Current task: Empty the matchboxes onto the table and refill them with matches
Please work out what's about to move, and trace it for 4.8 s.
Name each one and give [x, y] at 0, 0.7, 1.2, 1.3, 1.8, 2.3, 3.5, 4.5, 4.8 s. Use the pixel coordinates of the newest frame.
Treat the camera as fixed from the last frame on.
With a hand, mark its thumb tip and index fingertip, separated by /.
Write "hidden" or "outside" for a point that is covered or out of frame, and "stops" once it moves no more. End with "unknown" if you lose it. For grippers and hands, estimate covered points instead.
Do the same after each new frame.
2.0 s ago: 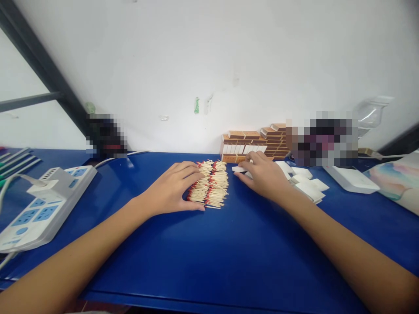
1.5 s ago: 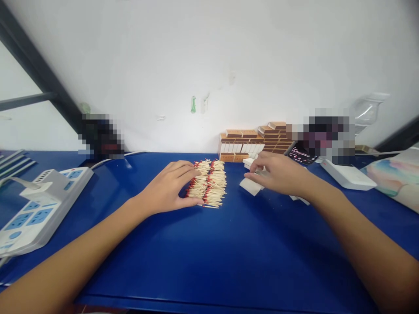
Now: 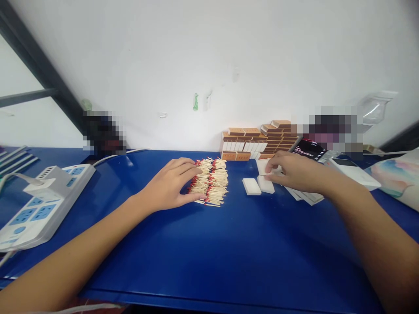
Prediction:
white matchbox tray: [251, 186] [263, 186] [246, 210] [234, 226] [226, 236] [214, 228] [214, 213] [214, 217] [214, 221]
white matchbox tray: [263, 166] [253, 168] stops
small bunch of red-tipped matches: hidden hidden hidden hidden hidden hidden [218, 197] [212, 218] [212, 223]
left hand: [204, 197]/[203, 176] [204, 192]/[204, 169] [215, 211]/[206, 200] [221, 231]/[212, 207] [226, 253]/[217, 226] [209, 237]/[206, 221] [209, 223]/[204, 207] [210, 226]/[204, 212] [210, 229]/[205, 216]
right hand: [262, 174]/[267, 174] [254, 185]/[265, 183] [253, 217]/[258, 222] [243, 234]/[248, 238] [220, 199]/[223, 198] [217, 196]/[222, 198] [222, 193]/[227, 196] [215, 219]/[221, 224] [216, 220]/[221, 225]

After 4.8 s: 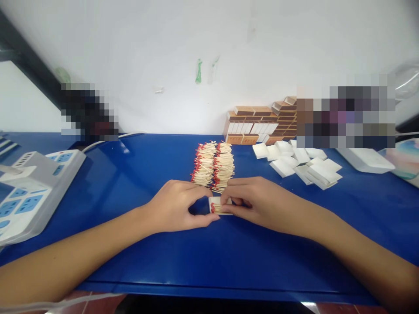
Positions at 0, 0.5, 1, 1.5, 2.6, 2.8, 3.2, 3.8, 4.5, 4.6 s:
white matchbox tray: [219, 206] [224, 213] [221, 202] [221, 203] [220, 204] [220, 204] [221, 205] [222, 208] [221, 204] [221, 203]
left hand: [218, 215]/[211, 201] [217, 224]/[213, 208] [215, 212]/[210, 198] [216, 212]/[210, 198] [217, 214]/[210, 200] [217, 213]/[211, 200] [216, 214]/[211, 199] [218, 217]/[212, 202] [216, 213]/[210, 199] [216, 212]/[210, 198]
right hand: [225, 206]/[229, 211] [224, 191]/[230, 194] [234, 187]/[241, 191] [226, 200]/[231, 204] [224, 205]/[234, 210] [224, 201]/[230, 205] [230, 188]/[240, 193] [228, 183]/[231, 184] [228, 186]/[235, 189] [230, 184]/[237, 187]

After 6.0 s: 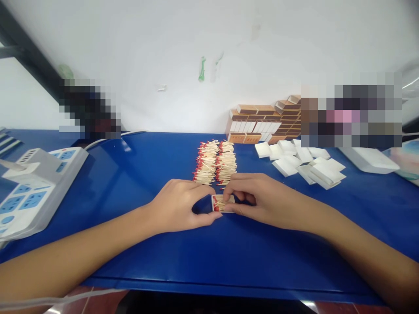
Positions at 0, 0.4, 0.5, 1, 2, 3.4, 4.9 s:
right hand: [225, 207]/[229, 208] [224, 205]/[232, 210] [224, 206]/[233, 210] [231, 188]/[236, 189] [234, 184]/[238, 187] [232, 189]/[239, 194] [232, 186]/[237, 191]

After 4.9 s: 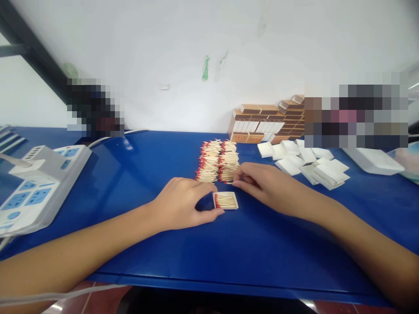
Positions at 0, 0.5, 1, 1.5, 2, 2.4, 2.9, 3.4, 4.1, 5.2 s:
right hand: [235, 184]/[240, 189] [238, 179]/[239, 182] [236, 182]/[241, 186] [237, 184]/[241, 187] [232, 196]/[235, 202] [228, 199]/[232, 204] [235, 189]/[236, 192] [237, 181]/[242, 186] [232, 193]/[232, 199] [234, 179]/[230, 179]

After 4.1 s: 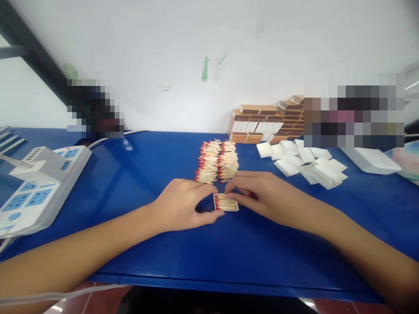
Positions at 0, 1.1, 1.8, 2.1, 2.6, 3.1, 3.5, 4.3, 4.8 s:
right hand: [232, 194]/[232, 200] [233, 180]/[230, 180] [234, 180]/[237, 183] [231, 190]/[233, 196] [239, 180]/[243, 185] [235, 192]/[240, 196] [230, 197]/[236, 201] [228, 199]/[229, 204] [231, 185]/[232, 186]

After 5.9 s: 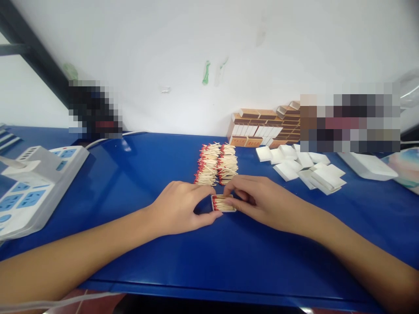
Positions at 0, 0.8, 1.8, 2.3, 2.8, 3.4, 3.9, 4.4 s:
white matchbox tray: [223, 203] [225, 205] [224, 206] [224, 205] [223, 205] [224, 205] [224, 205] [216, 173]
brown matchbox sleeve: [296, 104] [296, 104] [296, 104] [296, 104] [296, 104] [296, 104] [310, 99] [242, 155]
left hand: [219, 212]/[213, 198] [219, 214]/[214, 199] [219, 214]/[213, 201] [219, 213]/[214, 199] [219, 214]/[213, 200] [219, 215]/[214, 199] [219, 216]/[213, 200] [214, 185]/[208, 171]
right hand: [227, 201]/[229, 202] [229, 201]/[230, 205] [227, 202]/[231, 206] [226, 203]/[233, 207] [224, 205]/[238, 211] [302, 128]/[308, 131] [296, 102]/[310, 109] [232, 166]/[235, 152]

